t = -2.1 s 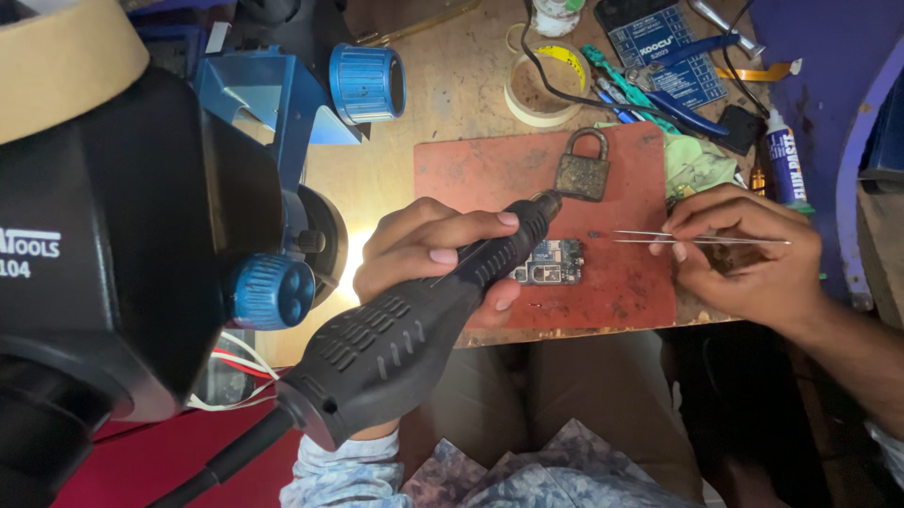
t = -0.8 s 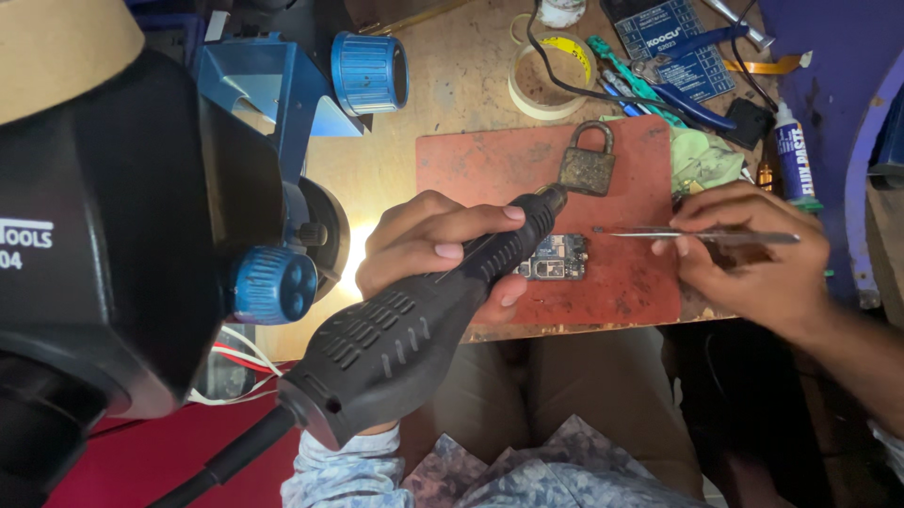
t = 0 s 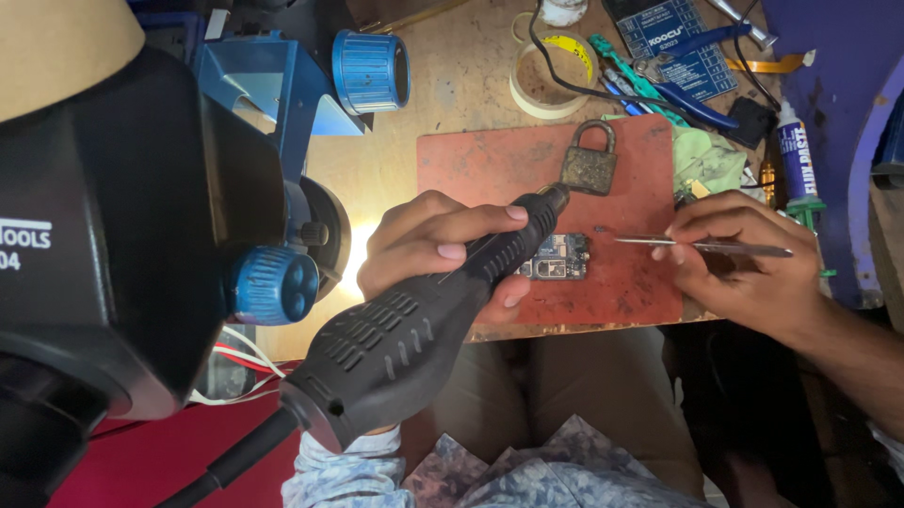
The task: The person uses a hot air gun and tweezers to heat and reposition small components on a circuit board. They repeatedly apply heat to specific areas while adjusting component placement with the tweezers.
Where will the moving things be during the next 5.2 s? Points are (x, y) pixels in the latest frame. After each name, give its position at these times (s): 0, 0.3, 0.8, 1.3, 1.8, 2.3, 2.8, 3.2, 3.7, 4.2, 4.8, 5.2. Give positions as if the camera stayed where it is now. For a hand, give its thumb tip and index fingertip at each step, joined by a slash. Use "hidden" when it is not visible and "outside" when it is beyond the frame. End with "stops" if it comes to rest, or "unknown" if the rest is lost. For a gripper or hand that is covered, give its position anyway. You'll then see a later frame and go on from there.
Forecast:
metal tweezers: (703, 246) (699, 242) (699, 249) (688, 251) (694, 249) (698, 251) (692, 256) (690, 256) (688, 257) (692, 259) (666, 277) (667, 271)
right hand: (671, 248)/(685, 229) (670, 249)/(680, 231) (670, 249)/(694, 229) (658, 255)/(678, 232) (668, 251)/(688, 231) (669, 253)/(691, 230) (660, 261)/(681, 235) (657, 262)/(680, 234) (657, 261)/(679, 234) (659, 261)/(681, 235) (648, 291)/(651, 267) (649, 284)/(651, 257)

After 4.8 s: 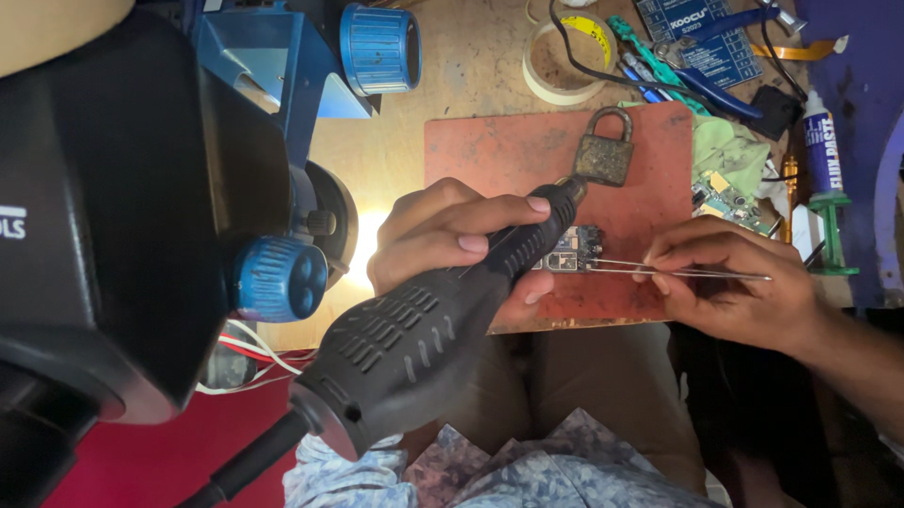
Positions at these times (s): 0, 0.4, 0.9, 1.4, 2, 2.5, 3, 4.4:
black hot air gun: (436, 309) (438, 310) (437, 310) (445, 310) (460, 208) (461, 206) (468, 176) (477, 201)
metal tweezers: (679, 271) (680, 265) (685, 263) (697, 261) (671, 256) (666, 287) (691, 277) (684, 279)
left hand: (561, 272)/(477, 224) (561, 269)/(474, 225) (562, 279)/(478, 230) (561, 289)/(496, 238) (577, 234)/(547, 165) (561, 240)/(530, 190) (574, 238)/(542, 178) (596, 243)/(568, 187)
right hand: (660, 285)/(665, 260) (661, 277)/(665, 249) (663, 277)/(669, 247) (678, 265)/(686, 248) (643, 266)/(649, 244) (643, 292)/(653, 280) (668, 278)/(675, 265) (664, 285)/(674, 270)

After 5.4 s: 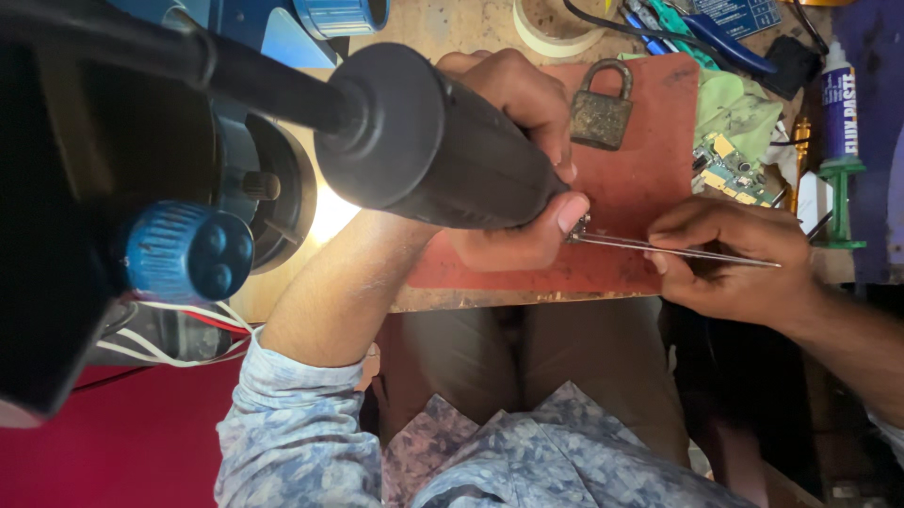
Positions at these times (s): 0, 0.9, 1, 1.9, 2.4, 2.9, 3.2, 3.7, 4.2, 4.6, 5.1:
right hand: (653, 260)/(667, 239) (657, 252)/(671, 228) (655, 241)/(669, 219) (655, 269)/(662, 247) (649, 264)/(655, 242) (660, 237)/(673, 213) (653, 247)/(662, 220) (654, 250)/(662, 222) (658, 241)/(669, 218) (657, 257)/(665, 228) (652, 255)/(660, 228)

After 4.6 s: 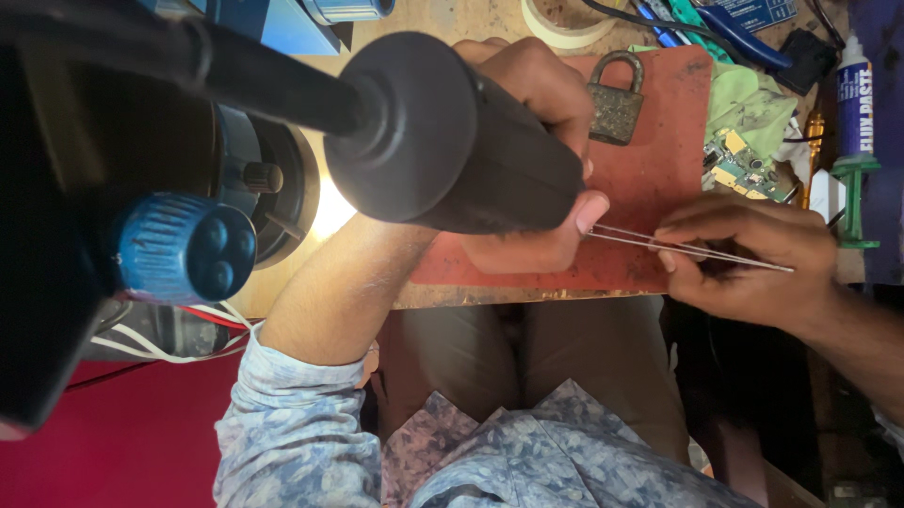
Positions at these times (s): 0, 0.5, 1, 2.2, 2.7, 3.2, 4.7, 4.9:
black hot air gun: (456, 145) (456, 145) (462, 141) (480, 163) (481, 160) (491, 156) (501, 158) (496, 161)
metal tweezers: (692, 250) (687, 250) (699, 245) (696, 249) (702, 247) (702, 249) (704, 247) (715, 249)
left hand: (598, 194)/(560, 140) (599, 194)/(560, 139) (591, 203)/(547, 165) (608, 201)/(572, 155) (611, 202)/(570, 155) (604, 215)/(577, 157) (617, 206)/(581, 151) (613, 209)/(578, 159)
right hand: (663, 256)/(673, 227) (659, 254)/(668, 227) (668, 248)/(689, 224) (660, 252)/(674, 226) (664, 249)/(684, 224) (667, 252)/(683, 227) (662, 246)/(678, 226) (677, 246)/(696, 225)

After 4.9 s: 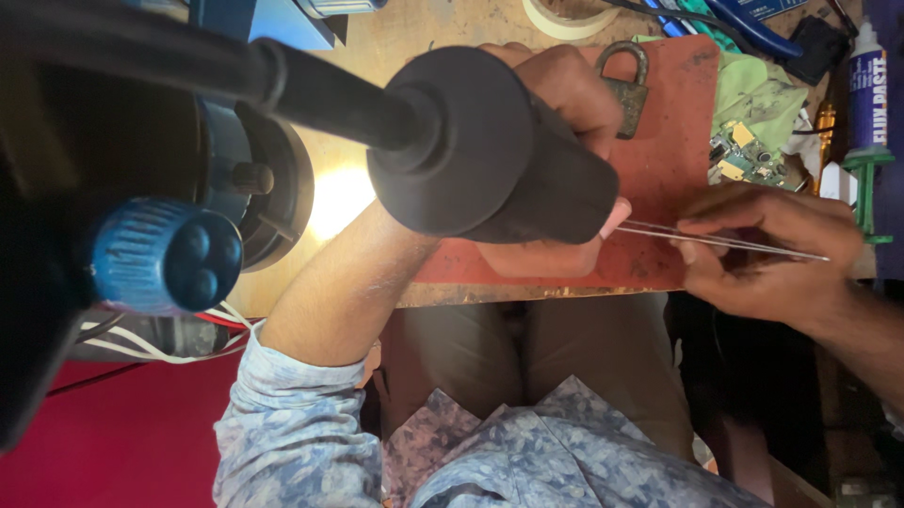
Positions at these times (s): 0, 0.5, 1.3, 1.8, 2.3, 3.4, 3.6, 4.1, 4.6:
metal tweezers: (722, 241) (704, 263) (702, 257) (712, 254) (713, 247) (708, 247) (707, 244) (707, 240) (715, 239)
left hand: (618, 204)/(581, 153) (622, 196)/(588, 147) (620, 200)/(589, 141) (614, 202)/(590, 140) (617, 192)/(590, 140) (617, 182)/(580, 140) (620, 187)/(580, 140) (619, 189)/(582, 133) (629, 219)/(578, 167)
right hand: (682, 238)/(703, 216) (667, 263)/(682, 241) (664, 261)/(679, 236) (674, 253)/(694, 229) (671, 246)/(694, 221) (676, 253)/(689, 225) stops

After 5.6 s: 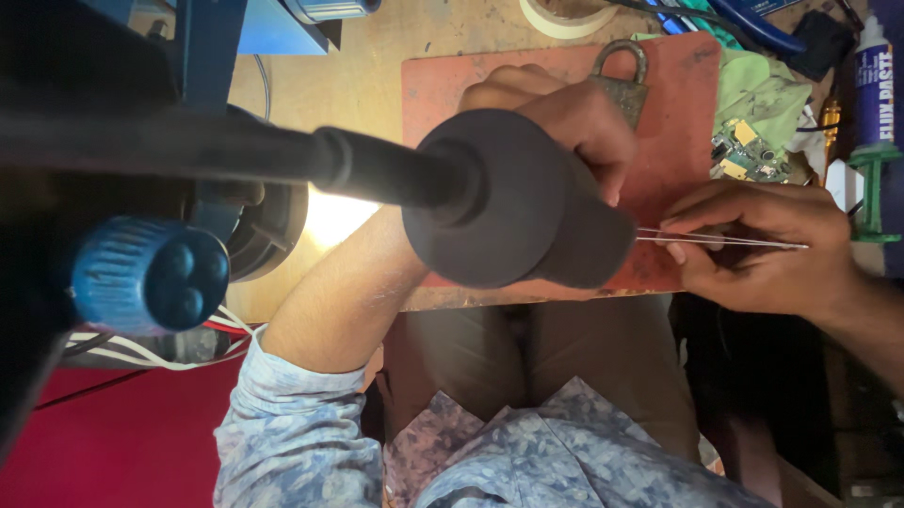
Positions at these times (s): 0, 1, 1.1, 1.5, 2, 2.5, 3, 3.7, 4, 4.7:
black hot air gun: (520, 207) (512, 193) (509, 195) (507, 195) (506, 195) (502, 196) (501, 194) (498, 194) (500, 199) (476, 216)
metal tweezers: (720, 240) (723, 241) (724, 241) (724, 241) (721, 238) (724, 243) (717, 245) (716, 301) (700, 306) (676, 307)
left hand: (632, 264)/(595, 181) (608, 245)/(592, 170) (608, 242)/(588, 171) (599, 229)/(583, 175) (606, 230)/(582, 176) (619, 237)/(582, 179) (616, 233)/(584, 174) (620, 237)/(582, 182) (619, 246)/(586, 189) (625, 244)/(592, 183)
right hand: (673, 248)/(679, 222) (673, 253)/(685, 219) (677, 252)/(686, 219) (678, 251)/(688, 221) (675, 251)/(687, 221) (678, 251)/(689, 219) (670, 255)/(682, 224) (677, 284)/(694, 275) (665, 289)/(695, 283) (643, 304)/(676, 296)

